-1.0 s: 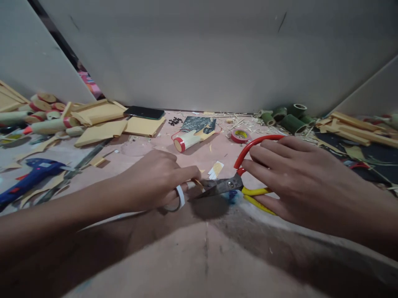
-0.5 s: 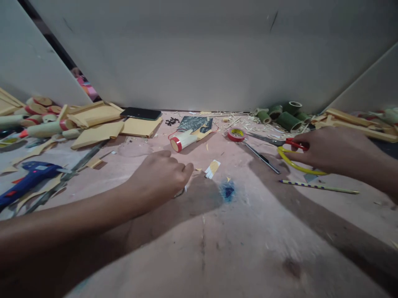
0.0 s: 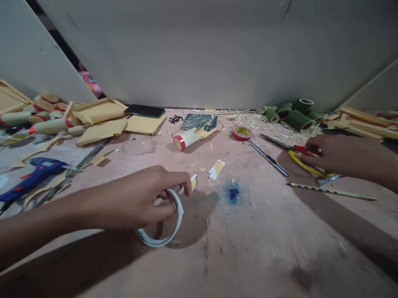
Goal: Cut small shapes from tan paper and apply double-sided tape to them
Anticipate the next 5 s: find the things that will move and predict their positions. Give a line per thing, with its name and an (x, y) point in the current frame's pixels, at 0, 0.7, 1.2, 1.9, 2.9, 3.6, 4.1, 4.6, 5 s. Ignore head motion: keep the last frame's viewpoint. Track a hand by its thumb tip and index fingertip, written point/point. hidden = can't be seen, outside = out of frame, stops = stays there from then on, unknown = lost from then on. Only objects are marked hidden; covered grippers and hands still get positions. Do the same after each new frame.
white double-sided tape roll: (160, 218) (180, 248) (182, 216) (181, 212) (172, 176) (177, 171) stops
curved tan paper piece with tape: (193, 182) (191, 186) (194, 188) (198, 190) stops
left hand: (171, 203)/(184, 204) (187, 232)/(179, 241) (189, 197)/(191, 212) (190, 196)/(194, 211) (180, 185)/(183, 191) (186, 184)/(180, 191) (186, 186)/(181, 189) (185, 186)/(181, 190) (188, 185)/(181, 191)
right hand: (295, 153)/(310, 156) (194, 186)/(190, 182) (204, 189)/(200, 194) (192, 200)/(196, 200) (205, 186)/(212, 194) (211, 188)/(215, 199) (210, 189)/(219, 198) (211, 191)/(219, 199) (213, 191)/(218, 199)

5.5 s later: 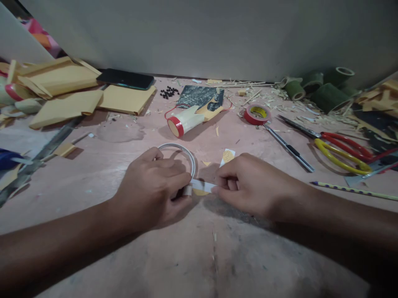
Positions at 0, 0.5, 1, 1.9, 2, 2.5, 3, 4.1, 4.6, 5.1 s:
white double-sided tape roll: (175, 164) (175, 165) (175, 166) (175, 171) (176, 172) (179, 174) (178, 175) (176, 178) stops
curved tan paper piece with tape: (201, 190) (199, 190) (201, 189) (206, 187) (206, 188) (211, 191) (205, 182) stops
small tan paper piece on tape strips: (228, 157) hidden hidden (225, 153) (228, 153) (230, 156) (242, 166) (251, 142) (245, 149) (244, 151)
left hand: (192, 184)/(180, 192) (191, 184)/(179, 191) (185, 184)/(181, 189) (185, 182)/(181, 193) (188, 183)/(185, 190) (192, 187)/(184, 195) (185, 187)/(187, 196) (183, 189)/(195, 191) (180, 189)/(200, 185) (182, 189)/(194, 190)
right hand: (221, 189)/(231, 199) (205, 183)/(228, 191) (203, 179)/(229, 191) (201, 195)/(212, 201) (203, 196)/(212, 202) (204, 195)/(204, 201) (234, 198)/(271, 211) (249, 171)/(266, 176) (260, 174)/(271, 183) (285, 126)/(309, 139)

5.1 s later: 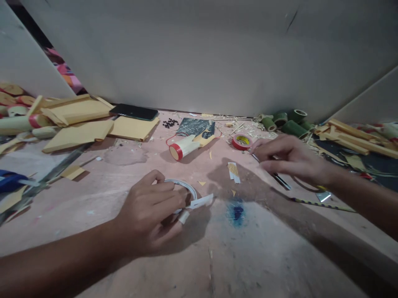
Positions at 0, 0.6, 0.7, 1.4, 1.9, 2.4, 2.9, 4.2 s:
red and yellow handled scissors: (305, 181) (296, 165) (295, 164) (303, 193) (302, 186) (309, 183) (286, 209) (287, 231)
white double-sided tape roll: (179, 196) (192, 183) (191, 182) (218, 184) (215, 174) (216, 177) (227, 184) (224, 178)
curved tan paper piece with tape: (202, 201) (221, 216) (220, 221) (250, 207) (237, 183) (235, 204) (247, 229) (248, 234)
left hand: (183, 206)/(194, 206) (189, 208)/(196, 203) (187, 213)/(191, 208) (225, 214)/(226, 204) (214, 193)/(213, 196) (216, 211)/(216, 192) (218, 205)/(216, 206) (249, 246)/(237, 218)
right hand: (260, 153)/(279, 163) (303, 170)/(310, 169) (302, 166)/(310, 167) (259, 230)/(278, 210) (264, 201)/(287, 200) (266, 190)/(285, 189) (254, 224)/(264, 221) (242, 243)/(255, 234)

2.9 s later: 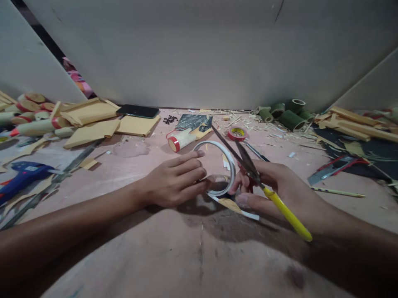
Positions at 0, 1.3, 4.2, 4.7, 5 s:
red and yellow handled scissors: (261, 185) (262, 203) hidden (270, 196) (278, 178)
white double-sided tape roll: (215, 168) (211, 162) (209, 178) stops
curved tan paper piece with tape: (229, 204) (229, 207) (210, 218) (209, 217) (207, 212)
left hand: (206, 185)/(204, 187) (228, 215)/(221, 196) (213, 218)/(209, 216) (210, 215)/(211, 215) (208, 209)/(208, 209)
right hand: (234, 199)/(242, 196) (224, 215)/(234, 206) unknown

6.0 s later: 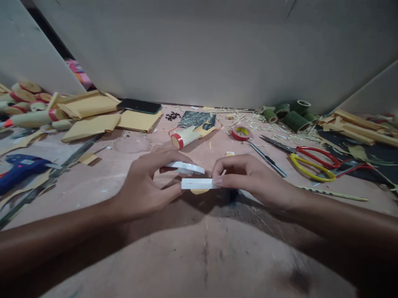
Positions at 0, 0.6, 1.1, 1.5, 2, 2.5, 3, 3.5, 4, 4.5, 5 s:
white double-sided tape roll: (185, 169) (170, 155) (191, 169) (188, 178) (180, 170) (188, 175) (187, 169) (185, 163) stops
curved tan paper piece with tape: (199, 187) (205, 187) (206, 184) (208, 184) (209, 184) (208, 175) stops
left hand: (185, 179)/(195, 169) (167, 155)/(172, 164) (193, 190)/(200, 191) (199, 196)/(201, 197) (188, 184)/(189, 187) (190, 194)/(205, 190) unknown
right hand: (213, 183)/(218, 189) (204, 180)/(211, 175) (209, 182)/(210, 178) (219, 187)/(210, 179) (210, 186)/(211, 184) (207, 187)/(209, 186) (207, 188)/(210, 189) (219, 188)/(227, 192) (218, 183)/(227, 183) (217, 180)/(218, 177) (218, 182)/(217, 179)

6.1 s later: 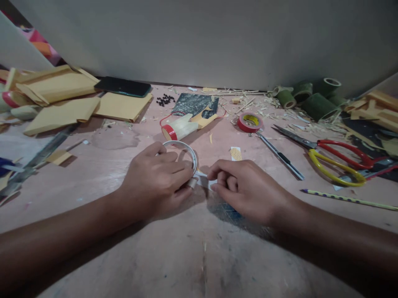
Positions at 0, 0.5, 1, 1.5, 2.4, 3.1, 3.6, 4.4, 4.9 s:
white double-sided tape roll: (179, 161) (180, 160) (179, 160) (180, 160) (180, 159) (179, 161) (180, 156) (186, 168) (181, 172)
curved tan paper piece with tape: (205, 177) (206, 177) (206, 179) (206, 180) (209, 180) (200, 181) (205, 183) (208, 194) (209, 198)
left hand: (194, 177)/(188, 177) (192, 177)/(187, 178) (191, 177)/(187, 177) (192, 178)/(185, 179) (188, 178)/(186, 176) (187, 181)/(184, 181) (185, 178)/(188, 176) (187, 183)/(194, 190) (172, 141)/(172, 140)
right hand: (218, 186)/(211, 185) (218, 186)/(211, 185) (219, 186)/(213, 184) (221, 196)/(202, 186) (208, 180)/(202, 176) (207, 185)/(208, 181) (206, 182)/(211, 188) (221, 193)/(219, 192) (222, 195)/(219, 196)

